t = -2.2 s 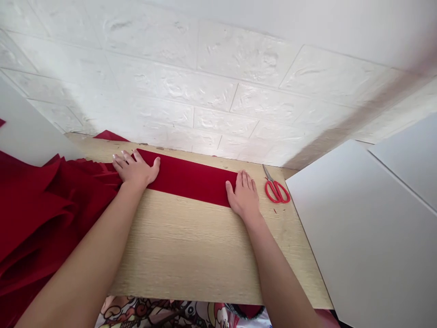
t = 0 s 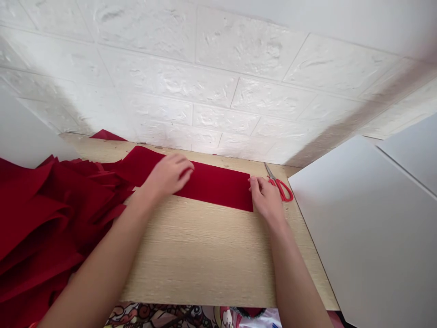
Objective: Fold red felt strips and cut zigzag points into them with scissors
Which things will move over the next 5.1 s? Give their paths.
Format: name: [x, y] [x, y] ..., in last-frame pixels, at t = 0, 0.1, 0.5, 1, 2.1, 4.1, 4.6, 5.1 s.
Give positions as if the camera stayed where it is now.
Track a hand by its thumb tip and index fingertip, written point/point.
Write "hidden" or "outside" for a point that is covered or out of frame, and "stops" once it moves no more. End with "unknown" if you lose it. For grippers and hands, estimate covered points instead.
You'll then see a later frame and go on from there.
long red felt strip: [195, 181] [189, 180] [188, 174] [188, 174] [188, 170] stops
left hand: [190, 168]/[191, 170] [206, 186]/[205, 188] [217, 204]/[217, 203] [218, 202]/[216, 203] [211, 196]/[207, 188] unknown
right hand: [252, 176]/[247, 184] [250, 177]/[245, 183] [245, 185]/[243, 187] [242, 189]/[242, 185] [232, 193]/[228, 196] [244, 171]/[243, 175] stops

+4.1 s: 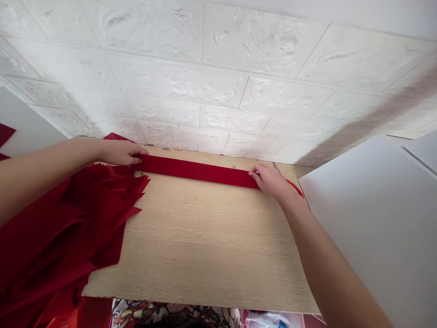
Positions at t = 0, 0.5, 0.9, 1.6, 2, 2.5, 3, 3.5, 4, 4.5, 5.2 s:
right hand: [252, 173]/[251, 177] [251, 174]/[249, 177] [250, 172]/[250, 176] [250, 172]/[249, 173] [252, 170]/[251, 173] [252, 170]/[249, 171] [253, 169]/[253, 171] [257, 169]/[256, 171] [256, 169]/[256, 172] [259, 169]/[258, 171] [230, 169]/[233, 161]

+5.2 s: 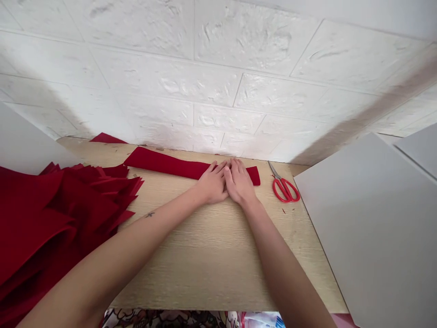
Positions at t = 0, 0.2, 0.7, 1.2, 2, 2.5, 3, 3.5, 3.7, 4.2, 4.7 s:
long red felt strip: [194, 169] [193, 170] [195, 172] [194, 171] [195, 170] [196, 171] [200, 171] [198, 170] [206, 171] [196, 170] [194, 168]
left hand: [231, 189]/[234, 169] [232, 187]/[231, 167] [169, 159]/[156, 149] [158, 157]/[150, 146] [160, 157]/[147, 146] [160, 156]/[146, 146] [161, 156]/[137, 149] [160, 153]/[137, 141] [203, 164]/[199, 155] [230, 172]/[229, 168] [229, 172]/[231, 170]
right hand: [225, 169]/[229, 161] [232, 170]/[236, 162] [232, 173]/[237, 162] [232, 172]/[238, 163] [216, 178]/[226, 164] [240, 177]/[245, 166] [239, 177]/[248, 167] [238, 178]/[249, 167] [238, 177]/[248, 167] [250, 174]/[260, 163] [257, 174]/[255, 173]

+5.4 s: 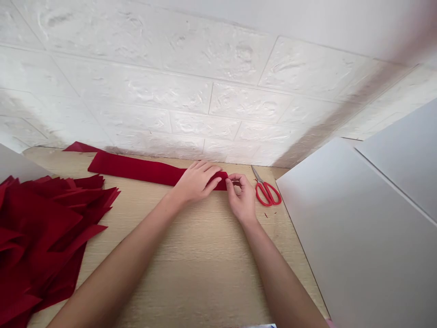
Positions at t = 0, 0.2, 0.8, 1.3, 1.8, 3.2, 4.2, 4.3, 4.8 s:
left hand: [217, 177]/[219, 172] [220, 177]/[221, 177] [221, 179]/[224, 179] [221, 179]/[223, 177] [221, 180]/[221, 179] stops

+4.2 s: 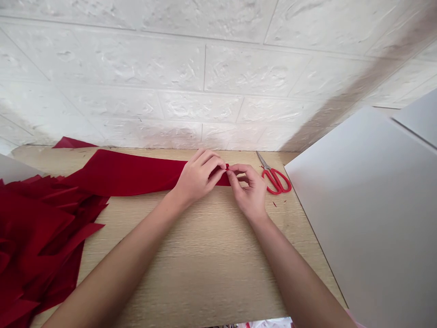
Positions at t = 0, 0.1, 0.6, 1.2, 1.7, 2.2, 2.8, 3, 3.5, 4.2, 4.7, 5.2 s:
long red felt strip: [161, 175] [161, 175] [161, 175] [162, 174] [162, 175] [161, 175] [159, 174] [158, 175] [153, 174] stops
left hand: [222, 167]/[223, 170] [222, 166]/[223, 170] [223, 168]/[224, 171] [223, 168]/[224, 172] [220, 166]/[226, 167] [220, 170]/[224, 170] [215, 166]/[221, 166] [213, 163]/[220, 167] [209, 167]/[220, 165] [221, 167]/[221, 166] stops

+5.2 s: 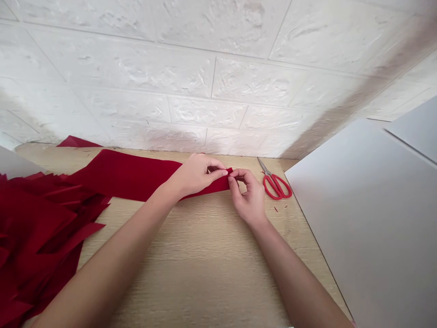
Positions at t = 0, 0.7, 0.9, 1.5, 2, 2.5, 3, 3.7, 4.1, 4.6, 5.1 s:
left hand: [227, 171]/[228, 178] [227, 169]/[227, 178] [227, 170]/[227, 178] [228, 171]/[228, 178] [229, 172]/[231, 179] [229, 174]/[230, 181] [230, 173]/[227, 183] [227, 176]/[222, 186] [229, 174]/[231, 182] stops

